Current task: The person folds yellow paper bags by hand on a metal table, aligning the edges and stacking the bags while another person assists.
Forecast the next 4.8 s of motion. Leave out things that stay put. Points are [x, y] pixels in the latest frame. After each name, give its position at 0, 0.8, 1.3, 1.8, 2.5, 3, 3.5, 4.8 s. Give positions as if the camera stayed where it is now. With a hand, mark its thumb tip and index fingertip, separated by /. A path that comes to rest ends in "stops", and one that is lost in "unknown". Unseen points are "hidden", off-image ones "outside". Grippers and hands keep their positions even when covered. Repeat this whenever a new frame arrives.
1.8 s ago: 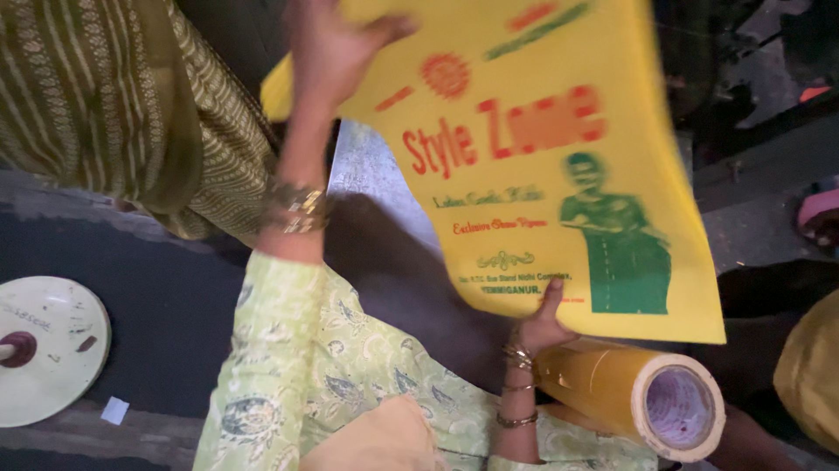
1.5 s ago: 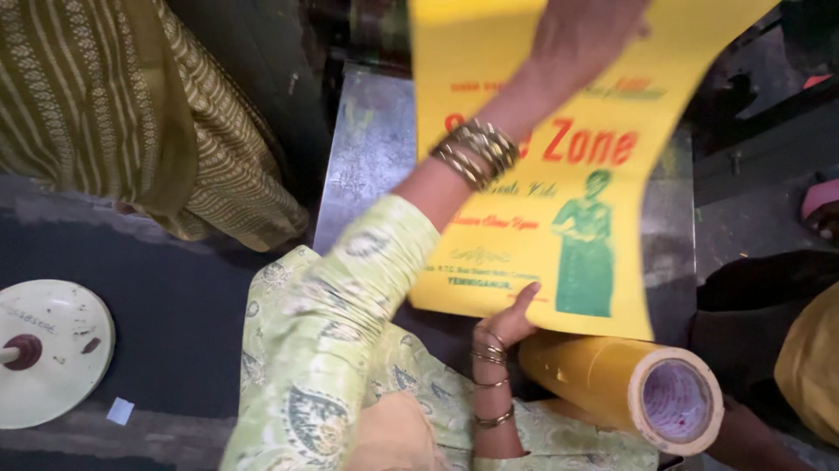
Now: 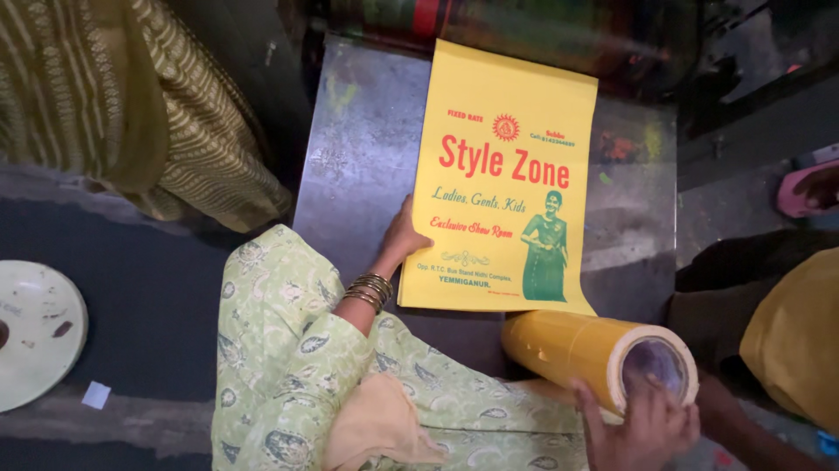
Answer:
long yellow tape roll: [603, 360] [603, 363] [613, 365] [621, 372] [620, 373] [616, 370] [618, 368] [617, 386]
left hand: [431, 243]/[410, 193] [428, 242]/[409, 190] [425, 237]/[408, 187] [422, 234]/[404, 187] [426, 230]/[404, 188] [435, 244]/[409, 204] [504, 338]/[520, 294] [494, 295]/[486, 284]
right hand: [591, 399]/[653, 374] [661, 389]/[656, 405] [613, 404]/[641, 402] [691, 413]/[678, 418] [680, 415]/[684, 410] [682, 419]/[687, 426] [687, 431]/[690, 446] [487, 339]/[490, 339]

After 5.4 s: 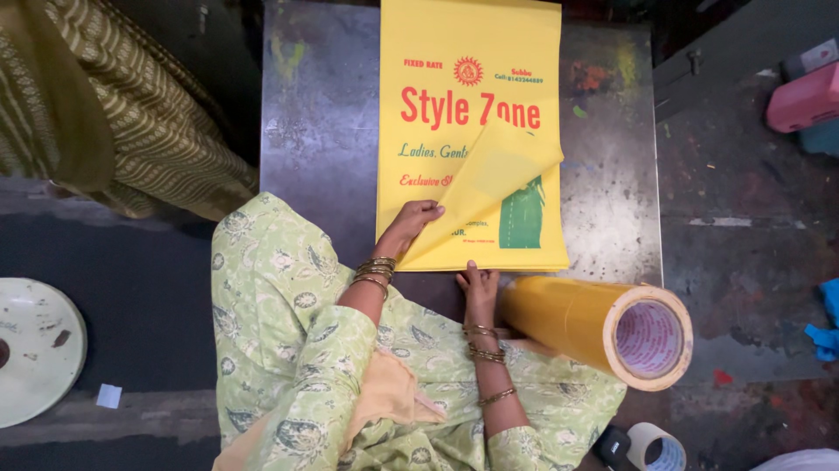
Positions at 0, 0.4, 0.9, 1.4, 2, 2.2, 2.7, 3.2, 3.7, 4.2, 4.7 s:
left hand: [442, 209]/[445, 214] [438, 197]/[431, 213] [423, 204]/[417, 182] [428, 204]/[436, 191] [431, 205]/[436, 193] [430, 204]/[434, 192] [435, 203]/[439, 193] [439, 201]/[442, 201] [429, 196]/[429, 194] stops
right hand: [473, 265]/[479, 260] [475, 264]/[485, 256] [458, 257]/[514, 243] [459, 238]/[522, 233] [476, 229]/[537, 230] [478, 231]/[538, 219] [507, 240]/[550, 249] [466, 201]/[495, 188] [473, 232]/[528, 232] [469, 234]/[518, 226] [460, 231]/[513, 229]

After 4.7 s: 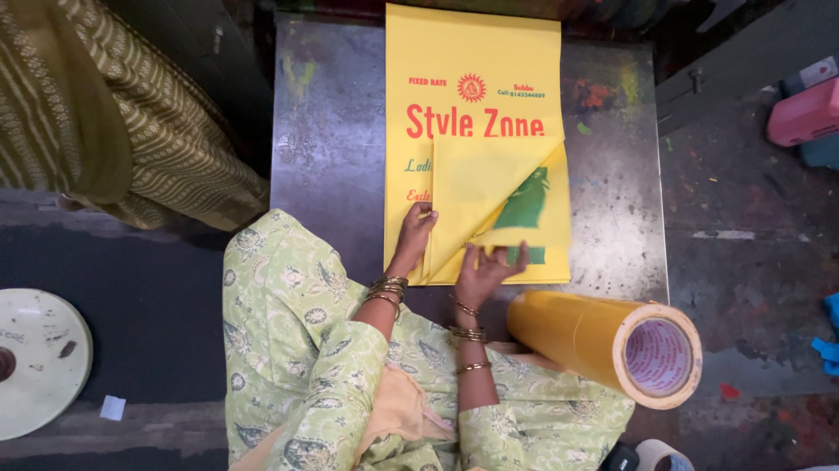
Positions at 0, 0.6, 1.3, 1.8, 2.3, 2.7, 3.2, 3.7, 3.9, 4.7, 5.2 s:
left hand: [437, 212]/[435, 208] [447, 222]/[435, 208] [447, 221]/[435, 206] [448, 221]/[436, 207] [448, 222]/[436, 207] [453, 217]/[437, 205] [453, 221]/[437, 208] [453, 219]/[436, 207] stops
right hand: [470, 247]/[523, 245] [482, 248]/[528, 239] [483, 253]/[532, 241] [492, 254]/[542, 265] [487, 249]/[538, 239] [446, 244]/[446, 233] [491, 246]/[535, 243] [486, 248]/[533, 242] [488, 250]/[538, 248] [455, 244]/[473, 226] [495, 245]/[537, 244]

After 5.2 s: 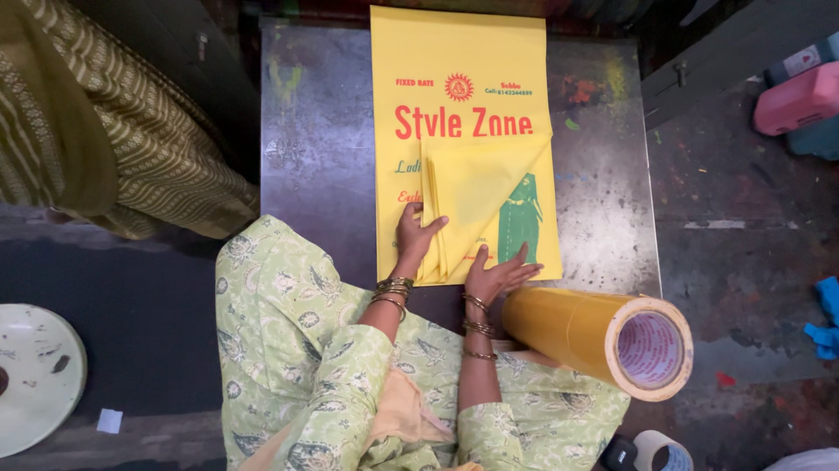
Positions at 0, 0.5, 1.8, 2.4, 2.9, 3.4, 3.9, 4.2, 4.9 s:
right hand: [484, 247]/[525, 244] [476, 250]/[518, 240] [479, 244]/[516, 236] [478, 244]/[521, 233] [481, 250]/[521, 238] [475, 247]/[531, 248] [428, 263]/[446, 228] [484, 427]/[480, 379] outside

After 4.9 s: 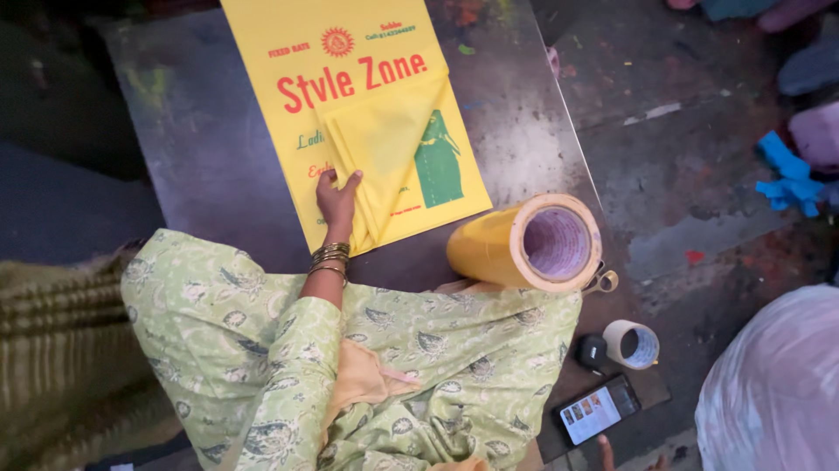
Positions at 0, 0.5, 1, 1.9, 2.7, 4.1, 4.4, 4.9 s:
left hand: [359, 172]/[342, 172] [357, 173]/[340, 173] [354, 171]/[338, 172] [354, 171]/[337, 172] [354, 171]/[340, 170] [364, 186]/[337, 169] [364, 185]/[354, 179] [354, 181]/[357, 181]
right hand: [622, 417]/[675, 438] [554, 391]/[641, 439] [541, 382]/[623, 429] [547, 359]/[617, 370] [358, 229]/[390, 186] [401, 202]/[436, 172] [408, 208]/[455, 200] [353, 220]/[345, 210]

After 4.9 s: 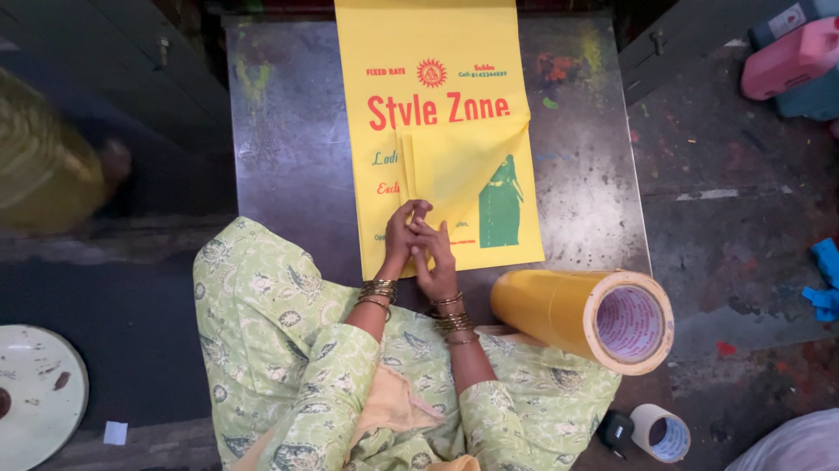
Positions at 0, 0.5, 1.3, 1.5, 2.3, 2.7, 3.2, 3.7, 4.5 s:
left hand: [424, 208]/[426, 207] [423, 206]/[418, 210] [414, 198]/[411, 202] [414, 198]/[411, 202] [415, 199]/[412, 203] [416, 199]/[412, 203] [414, 197]/[415, 201] [414, 192]/[413, 204] [420, 207]/[396, 189]
right hand: [418, 248]/[414, 237] [449, 236]/[459, 227] [455, 234]/[505, 230] [455, 236]/[503, 229] [451, 241]/[479, 229] [470, 240]/[506, 245] [418, 242]/[418, 238] [436, 233]/[464, 214] [409, 250]/[460, 211]

